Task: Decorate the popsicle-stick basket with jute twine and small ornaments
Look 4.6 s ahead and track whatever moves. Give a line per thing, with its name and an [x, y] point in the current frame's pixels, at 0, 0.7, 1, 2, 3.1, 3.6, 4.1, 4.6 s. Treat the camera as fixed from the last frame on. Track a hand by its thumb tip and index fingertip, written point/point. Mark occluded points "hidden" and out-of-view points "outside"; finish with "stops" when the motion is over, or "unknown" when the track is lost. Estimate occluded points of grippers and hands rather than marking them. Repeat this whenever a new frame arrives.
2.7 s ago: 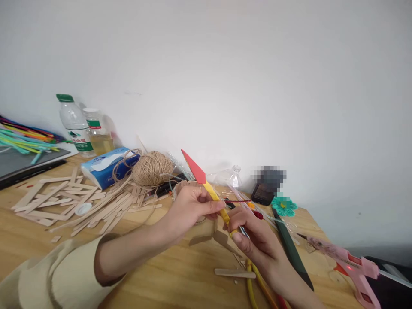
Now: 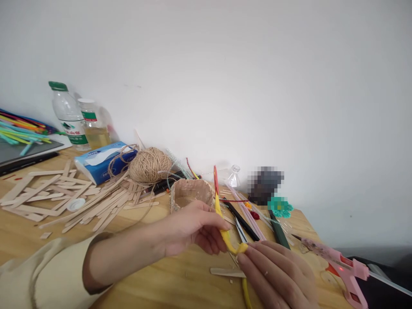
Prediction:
yellow craft strip with red pointed tip: [218, 209] [233, 214] [233, 212] [220, 205] [227, 205] [221, 196] [212, 200] [212, 205]
left hand: [231, 226]/[228, 237] [246, 235]/[239, 250] [246, 239]/[242, 241] [226, 221]/[217, 232] [238, 228]/[233, 228] [231, 219]/[231, 206] [233, 218]/[231, 222] [229, 212]/[228, 218]
right hand: [249, 270]/[232, 262] [271, 267]/[242, 260] [260, 269]/[241, 250] [232, 232]/[225, 231] [228, 222]/[226, 228] [232, 224]/[229, 209] [222, 226]/[220, 215] [232, 226]/[223, 217]

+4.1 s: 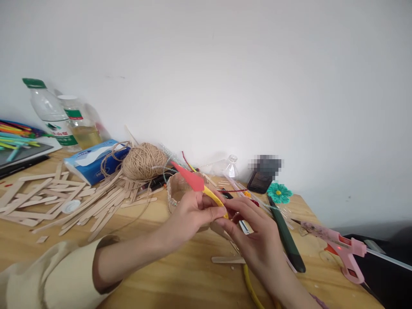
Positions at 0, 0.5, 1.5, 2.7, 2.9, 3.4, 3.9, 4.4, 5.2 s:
yellow craft strip with red pointed tip: [208, 191] [208, 197] [208, 182] [229, 197] [227, 194] [225, 199] [220, 190] [229, 189] [229, 193]
left hand: [230, 208]/[228, 212] [226, 203]/[225, 209] [218, 182]/[216, 186] [241, 213]/[225, 228] [239, 216]/[226, 227] [230, 217]/[219, 230] [222, 210]/[214, 223] [229, 201]/[223, 219] [229, 213]/[228, 224]
right hand: [219, 217]/[217, 206] [229, 216]/[220, 208] [221, 216]/[230, 184] [245, 231]/[230, 218] [250, 240]/[232, 221] [241, 221]/[234, 214] [237, 219]/[228, 219] [235, 221]/[226, 218] [225, 215]/[226, 225]

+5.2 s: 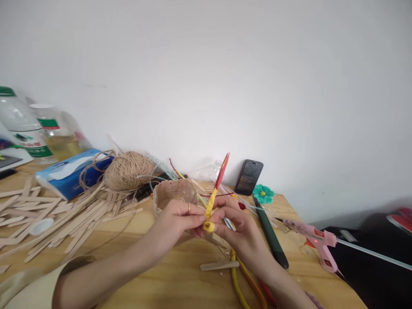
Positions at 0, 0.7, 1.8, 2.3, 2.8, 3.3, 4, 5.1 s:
yellow craft strip with red pointed tip: [212, 197] [240, 215] [272, 222] [274, 222] [275, 222] [261, 217] [259, 220] [253, 233]
pink hot glue gun: [314, 235] [314, 235] [336, 265] [336, 269] [334, 267] [314, 234] [317, 232] [317, 232]
left hand: [212, 217]/[212, 228] [244, 237]/[237, 246] [270, 224]/[268, 241] [271, 227]/[269, 243] [270, 225]/[266, 243] [261, 225]/[259, 239] [260, 239]/[258, 250] unknown

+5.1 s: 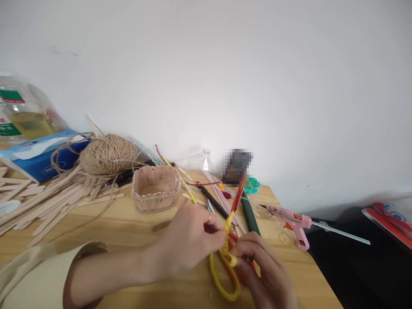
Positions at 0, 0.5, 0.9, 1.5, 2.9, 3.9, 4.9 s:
yellow craft strip with red pointed tip: [230, 219] [234, 227] [244, 239] [247, 244] [223, 212] [216, 208] [221, 215]
right hand: [237, 253]/[234, 263] [225, 250]/[230, 257] [226, 256]/[236, 257] [233, 257]/[230, 260] [229, 243]/[219, 242] [233, 233]/[231, 232] [222, 243]/[235, 223]

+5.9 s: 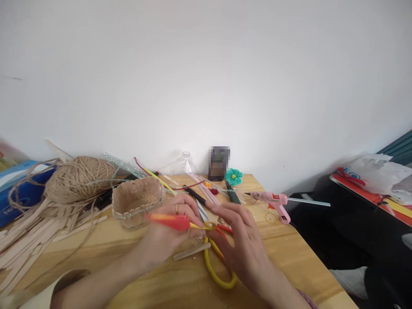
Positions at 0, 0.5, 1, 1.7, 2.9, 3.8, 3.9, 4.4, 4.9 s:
yellow craft strip with red pointed tip: [193, 226] [187, 225] [195, 211] [208, 205] [204, 207] [206, 208] [206, 210] [199, 196] [198, 192]
left hand: [207, 228]/[201, 231] [203, 231]/[199, 229] [205, 223]/[202, 219] [206, 217]/[202, 229] [199, 211]/[194, 220] [201, 217]/[192, 224] [202, 220]/[191, 224] [197, 206]/[196, 212] [199, 205]/[200, 211]
right hand: [211, 230]/[211, 212] [215, 228]/[209, 208] [214, 227]/[215, 216] [204, 227]/[211, 220] [202, 203]/[201, 208] [213, 189]/[212, 201] [212, 190]/[213, 204] [202, 210]/[198, 202] [197, 214]/[197, 205]

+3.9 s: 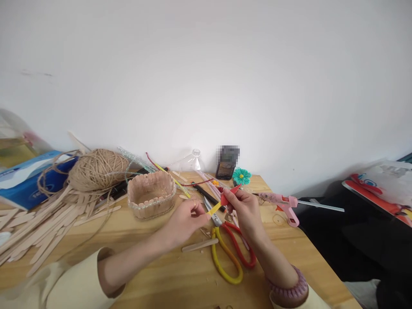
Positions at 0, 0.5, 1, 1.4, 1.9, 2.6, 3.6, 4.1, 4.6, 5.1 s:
yellow craft strip with red pointed tip: [216, 207] [210, 192] [210, 189] [210, 189] [209, 188] [201, 192] outside hidden hidden hidden
left hand: [212, 216]/[202, 219] [210, 202]/[207, 208] [212, 201]/[211, 207] [209, 202]/[210, 201] [209, 204]/[211, 203] [206, 198]/[207, 204] unknown
right hand: [224, 187]/[223, 202] [214, 206]/[209, 199] [208, 209]/[208, 201] [214, 209]/[212, 200] [213, 211]/[211, 199] [212, 210]/[210, 199] outside [374, 199]/[372, 194] [185, 262]/[166, 253] [207, 212]/[214, 235]

